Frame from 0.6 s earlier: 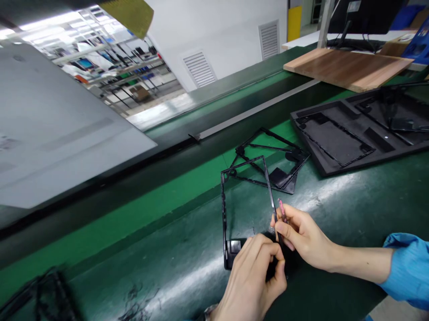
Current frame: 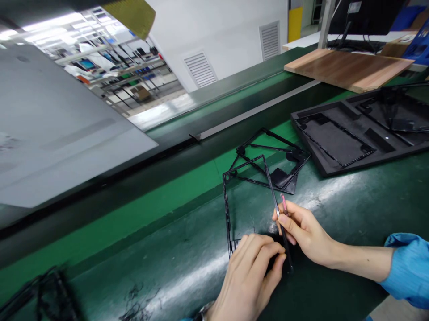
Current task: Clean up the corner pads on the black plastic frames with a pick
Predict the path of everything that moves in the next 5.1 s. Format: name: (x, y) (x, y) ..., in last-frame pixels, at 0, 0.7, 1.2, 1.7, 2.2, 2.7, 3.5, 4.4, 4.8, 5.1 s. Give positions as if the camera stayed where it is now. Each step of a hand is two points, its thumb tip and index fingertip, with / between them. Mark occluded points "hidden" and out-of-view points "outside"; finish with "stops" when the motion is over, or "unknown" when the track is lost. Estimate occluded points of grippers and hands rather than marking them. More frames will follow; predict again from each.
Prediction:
black rectangular plastic frame: (253, 217) (227, 240) (224, 239) stops
small pink metal pick: (285, 209) (286, 225) (271, 228) stops
left hand: (277, 253)/(283, 256) (265, 257)/(253, 245) (262, 261)/(257, 229) stops
right hand: (277, 213)/(275, 221) (277, 218)/(286, 242) (262, 237)/(262, 243) (263, 235)/(260, 244) (266, 232)/(262, 241) stops

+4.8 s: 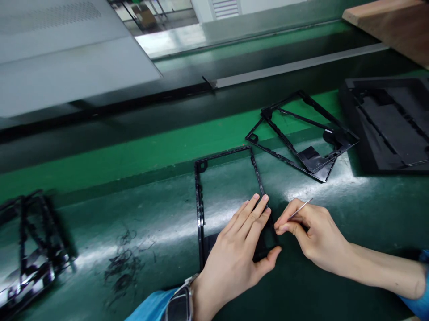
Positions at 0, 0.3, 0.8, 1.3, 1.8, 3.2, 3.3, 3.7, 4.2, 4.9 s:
right hand: (286, 219)/(280, 229) (286, 219)/(281, 229) (286, 220)/(281, 230) (286, 221)/(281, 231) (287, 221)/(282, 232) (287, 221)/(282, 231) (287, 221)/(283, 232) (287, 223)/(283, 234) (287, 222)/(283, 232) (287, 224)/(284, 236)

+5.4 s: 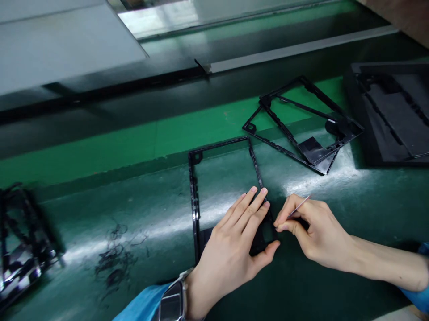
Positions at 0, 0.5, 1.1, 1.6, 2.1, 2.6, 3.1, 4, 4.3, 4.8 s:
black rectangular plastic frame: (229, 202) (228, 201) (307, 149) (393, 155) (371, 155) (358, 158) (343, 160) (358, 158) (347, 162) (360, 163)
small pink metal pick: (294, 211) (308, 195) (314, 208) (322, 255) (311, 261) (316, 247) (306, 249) (311, 256) (316, 251) (315, 257)
left hand: (274, 237)/(272, 206) (271, 238)/(273, 225) (256, 245)/(268, 254) (263, 260)/(273, 275) (252, 254)/(261, 271) (259, 260)/(271, 264) (268, 256)/(279, 267) (265, 262)/(282, 274) (267, 259)/(282, 274) (261, 264)/(270, 279)
right hand: (285, 217)/(281, 229) (299, 200)/(287, 209) (299, 216)/(289, 223) (307, 257)/(297, 263) (296, 262)/(288, 271) (298, 248)/(287, 257) (293, 250)/(286, 262) (292, 254)/(285, 265) (297, 254)/(287, 261) (297, 257)/(287, 265)

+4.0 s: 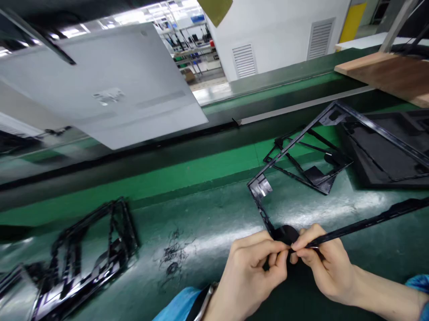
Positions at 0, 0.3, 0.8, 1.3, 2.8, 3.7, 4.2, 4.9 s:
black rectangular plastic frame: (335, 178) (329, 181) (336, 181) (333, 183) (337, 181) (322, 181) stops
small pink metal pick: (313, 246) (315, 240) (314, 244) (315, 240) (314, 245) (317, 234) (318, 231) (319, 229)
left hand: (281, 251)/(293, 260) (283, 249)/(294, 260) (279, 254)/(285, 262) (269, 254)/(275, 262) (272, 248)/(277, 259) (276, 249)/(285, 259) stops
right hand: (300, 248)/(294, 249) (303, 244)/(296, 246) (303, 246)/(296, 249) (305, 243)/(298, 247) (303, 246)/(296, 249) (308, 240)/(302, 244) (313, 233)/(308, 244) (316, 232)/(310, 243)

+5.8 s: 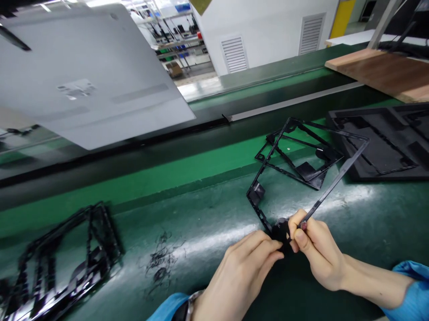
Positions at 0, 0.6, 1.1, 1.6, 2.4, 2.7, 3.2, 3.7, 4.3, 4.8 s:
black rectangular plastic frame: (300, 177) (277, 191) (269, 200) (271, 194) (272, 194) (267, 199) (259, 207) (261, 210) (267, 202) (290, 181)
small pink metal pick: (303, 226) (304, 218) (299, 223) (307, 216) (306, 221) (301, 224) (296, 227) (295, 222) (302, 216) (320, 198)
left hand: (281, 254)/(285, 252) (281, 259)/(294, 262) (283, 267)/(291, 285) (277, 264)/(283, 285) (285, 267)/(294, 258) (284, 276)/(296, 259) (285, 277)/(292, 271) (279, 281)/(295, 263) (282, 275)/(286, 272) (308, 288)/(307, 281)
right hand: (296, 228)/(297, 248) (295, 221)/(298, 241) (291, 226)/(294, 246) (297, 216)/(302, 239) (295, 221)/(300, 244) (291, 227)/(295, 250) (287, 230)/(293, 252) (285, 222)/(291, 245) (294, 215)/(299, 236) (311, 194)/(311, 216)

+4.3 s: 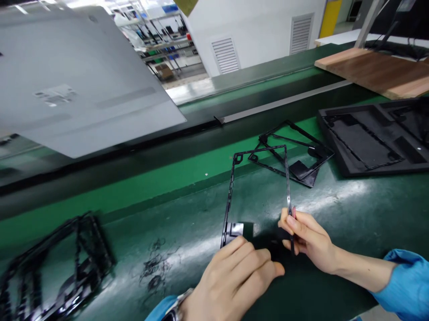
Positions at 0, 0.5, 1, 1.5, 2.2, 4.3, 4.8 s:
black rectangular plastic frame: (259, 202) (282, 180) (308, 162) (318, 156) (309, 161) (302, 263) (284, 277)
small pink metal pick: (294, 214) (312, 195) (335, 182) (330, 181) (329, 188) hidden (279, 225)
left hand: (274, 274)/(279, 270) (303, 285)/(303, 278) (299, 255)/(290, 225) (307, 220)/(293, 194) (295, 226)/(283, 201) (242, 229)/(251, 234) (253, 231)/(257, 220)
right hand: (285, 213)/(292, 234) (302, 192)/(304, 213) (328, 178)/(320, 198) (318, 180)/(306, 178) (318, 190)/(314, 201) unknown

